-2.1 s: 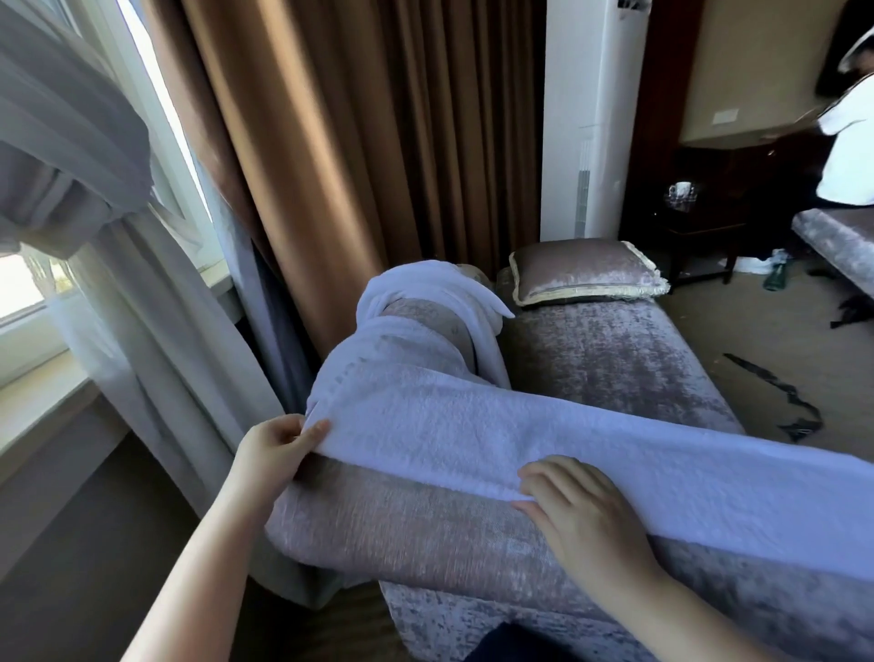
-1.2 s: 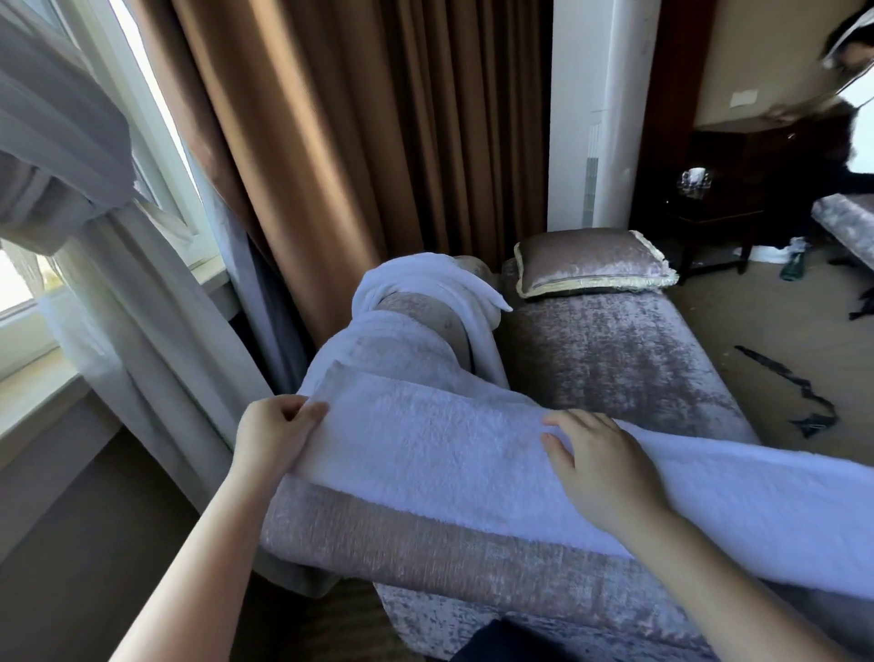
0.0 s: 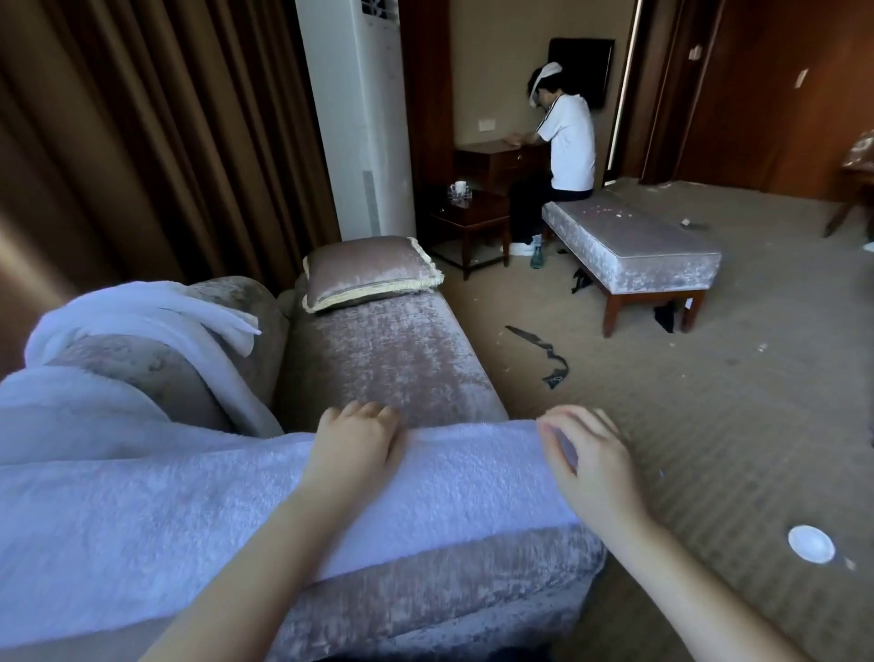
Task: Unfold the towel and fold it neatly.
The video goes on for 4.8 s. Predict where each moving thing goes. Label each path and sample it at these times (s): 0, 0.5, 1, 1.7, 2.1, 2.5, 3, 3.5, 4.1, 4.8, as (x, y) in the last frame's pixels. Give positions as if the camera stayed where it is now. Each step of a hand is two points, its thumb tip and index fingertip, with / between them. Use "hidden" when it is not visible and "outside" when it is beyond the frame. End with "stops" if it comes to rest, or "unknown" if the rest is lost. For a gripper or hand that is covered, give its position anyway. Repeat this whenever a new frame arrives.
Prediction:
white towel with red flower logo: (253, 505) (319, 499) (327, 517) (338, 479) (345, 470) (329, 461) (235, 500) (203, 533) (210, 532) (231, 534)
left hand: (395, 430)/(386, 443) (381, 403)/(384, 397) (371, 447)/(366, 451) (373, 384)/(385, 380) (359, 357)/(374, 351) (353, 359)/(358, 357) (341, 470)/(348, 467) (306, 521)/(310, 526) (298, 554)/(299, 551) (241, 428)/(227, 438)
right hand: (548, 429)/(538, 428) (466, 351)/(457, 352) (467, 357)/(458, 360) (457, 384)/(425, 356) (456, 374)/(463, 381) (573, 395)/(583, 383) (578, 428)/(571, 413) (567, 488)/(561, 495) (587, 509)/(575, 517) (494, 391)/(494, 404)

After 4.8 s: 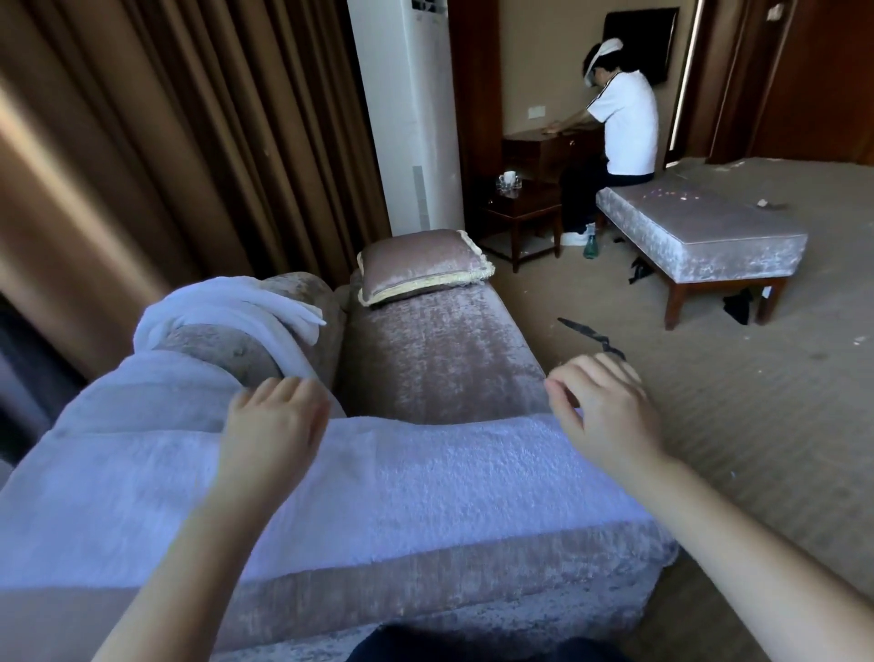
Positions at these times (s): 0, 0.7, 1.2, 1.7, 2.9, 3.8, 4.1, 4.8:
white towel with red flower logo: (314, 498) (373, 496) (374, 456) (346, 449) (299, 492) (384, 480) (388, 483) (395, 482)
left hand: (320, 404)/(307, 413) (420, 410)/(408, 417) (423, 356)/(415, 366) (404, 344)/(398, 352) (454, 491)/(408, 505) (528, 387)/(521, 388) stops
right hand: (558, 374)/(557, 388) (502, 337)/(502, 347) (500, 355)/(483, 345) (528, 370)/(553, 370) (699, 516)/(701, 509) (682, 417)/(661, 412) (681, 418)/(659, 421) (681, 426)/(670, 430)

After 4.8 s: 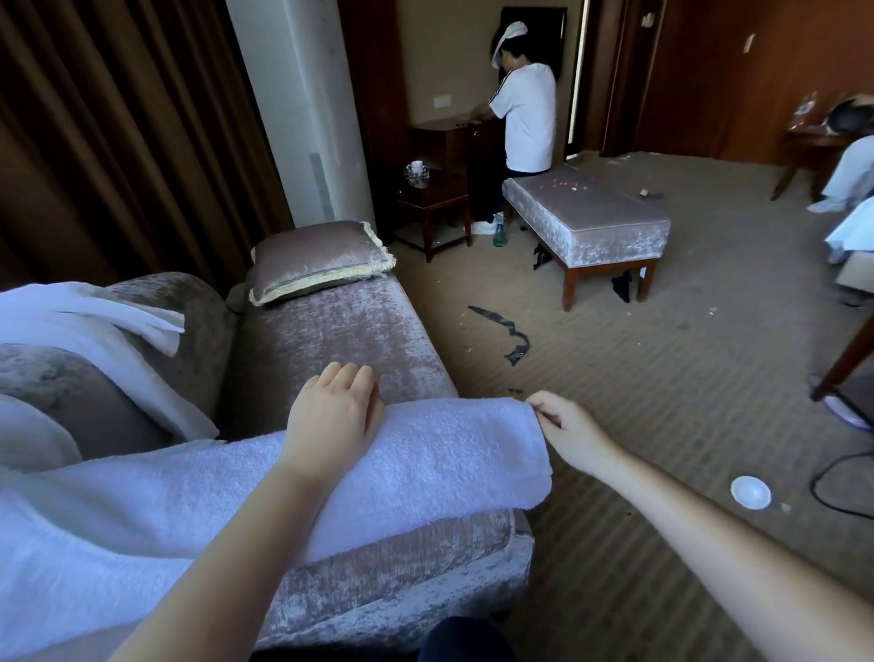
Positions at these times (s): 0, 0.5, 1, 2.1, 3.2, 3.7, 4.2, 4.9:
white towel with red flower logo: (225, 512) (193, 514) (162, 531) (12, 580) (103, 547) (107, 543) (120, 545) (158, 530)
left hand: (370, 392)/(362, 399) (344, 428)/(341, 425) outside outside outside outside outside/(1, 514) (356, 461)/(366, 414)
right hand: (530, 413)/(518, 419) (518, 438)/(527, 427) (228, 435)/(217, 412) outside (40, 474)/(67, 480) (16, 548)/(93, 491) (131, 543)/(195, 496) (474, 415)/(463, 400)

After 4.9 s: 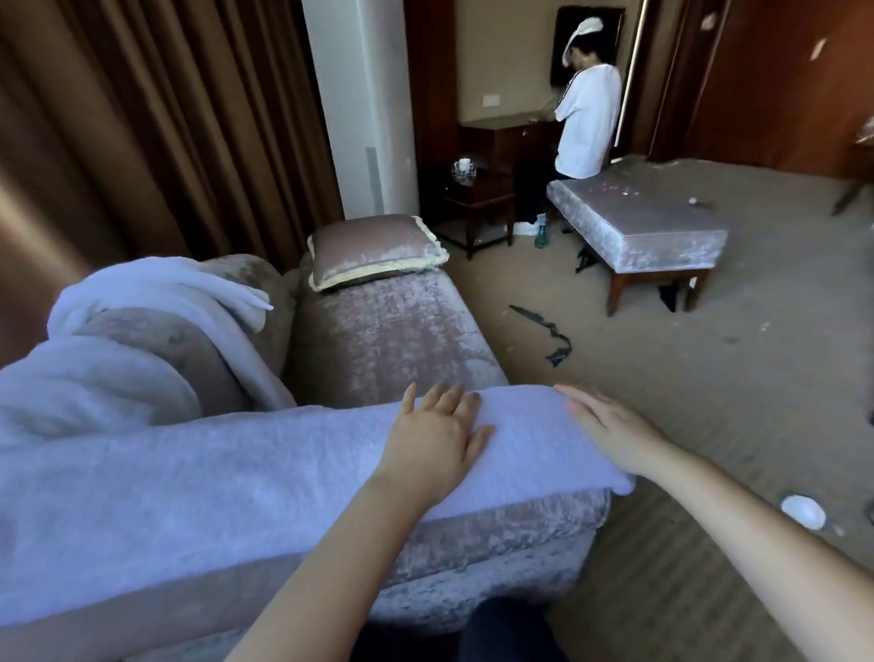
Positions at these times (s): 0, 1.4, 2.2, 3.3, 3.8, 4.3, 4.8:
white towel with red flower logo: (287, 478) (301, 481) (262, 485) (234, 487) (221, 486) (265, 482) (258, 485)
left hand: (488, 427)/(475, 390) (506, 318)/(510, 349) (305, 376)/(283, 391) (334, 447)/(324, 399) (330, 459)/(317, 419) outside outside
right hand: (570, 399)/(554, 386) (531, 343)/(547, 342) (455, 443)/(459, 419) (383, 404)/(394, 366) (384, 416)/(396, 376) (84, 490)/(118, 443) (89, 504)/(126, 459)

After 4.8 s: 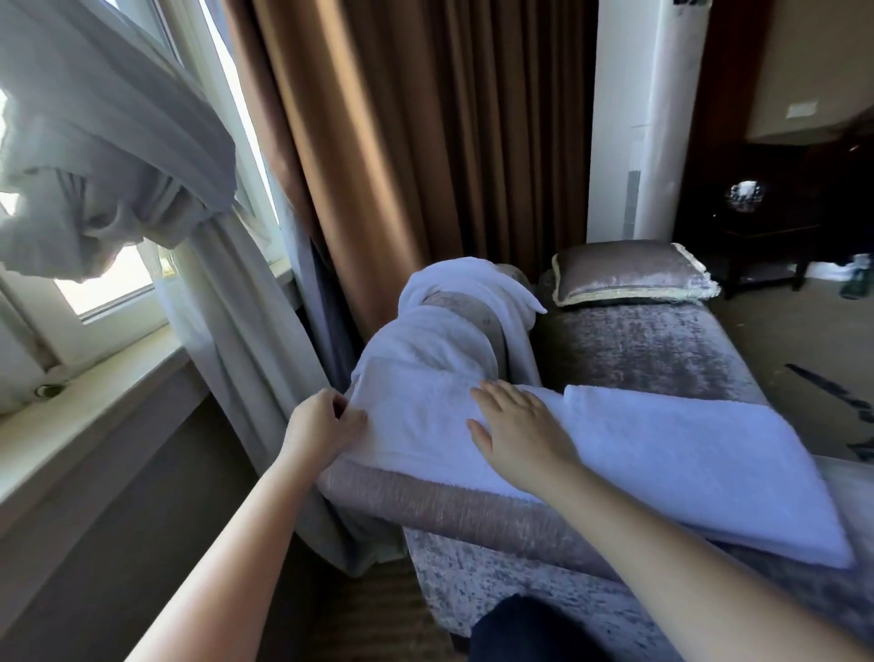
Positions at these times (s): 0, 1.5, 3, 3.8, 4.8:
white towel with red flower logo: (574, 453) (688, 460) (696, 454) (679, 456) (699, 444)
left hand: (360, 409)/(348, 416) (676, 444)/(630, 423) (711, 401)/(693, 398) (741, 413)/(736, 421) (601, 484)/(562, 470)
right hand: (470, 420)/(478, 399) (792, 413)/(771, 384) (809, 390)/(773, 395) (806, 408)/(782, 384) (640, 477)/(644, 464)

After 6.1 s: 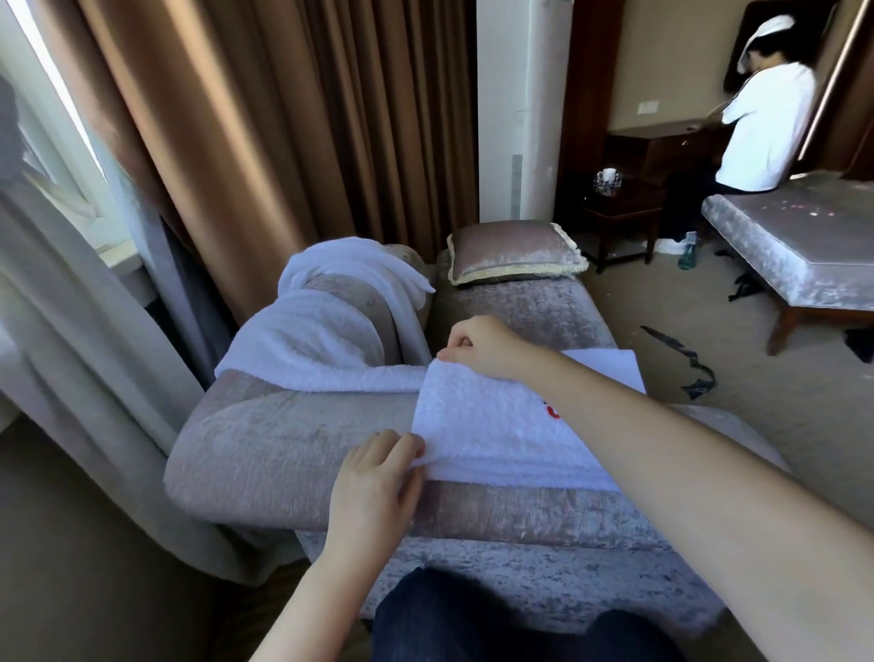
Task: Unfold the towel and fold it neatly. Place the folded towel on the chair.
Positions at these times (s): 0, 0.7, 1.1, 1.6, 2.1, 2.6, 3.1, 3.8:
white towel with red flower logo: (519, 420) (538, 416) (538, 417) (538, 421) (535, 422) (534, 417) (586, 442) outside
left hand: (413, 463)/(415, 452) (537, 472)/(537, 470) (585, 473)/(593, 470) (602, 490)/(636, 477) (519, 393)/(502, 368) (428, 379)/(414, 404) (481, 429)/(475, 433) outside
right hand: (437, 354)/(452, 360) (526, 341)/(569, 358) (571, 352)/(581, 365) (577, 348)/(622, 359) (579, 376)/(573, 359) (624, 398)/(643, 438) (696, 448)/(701, 433) outside

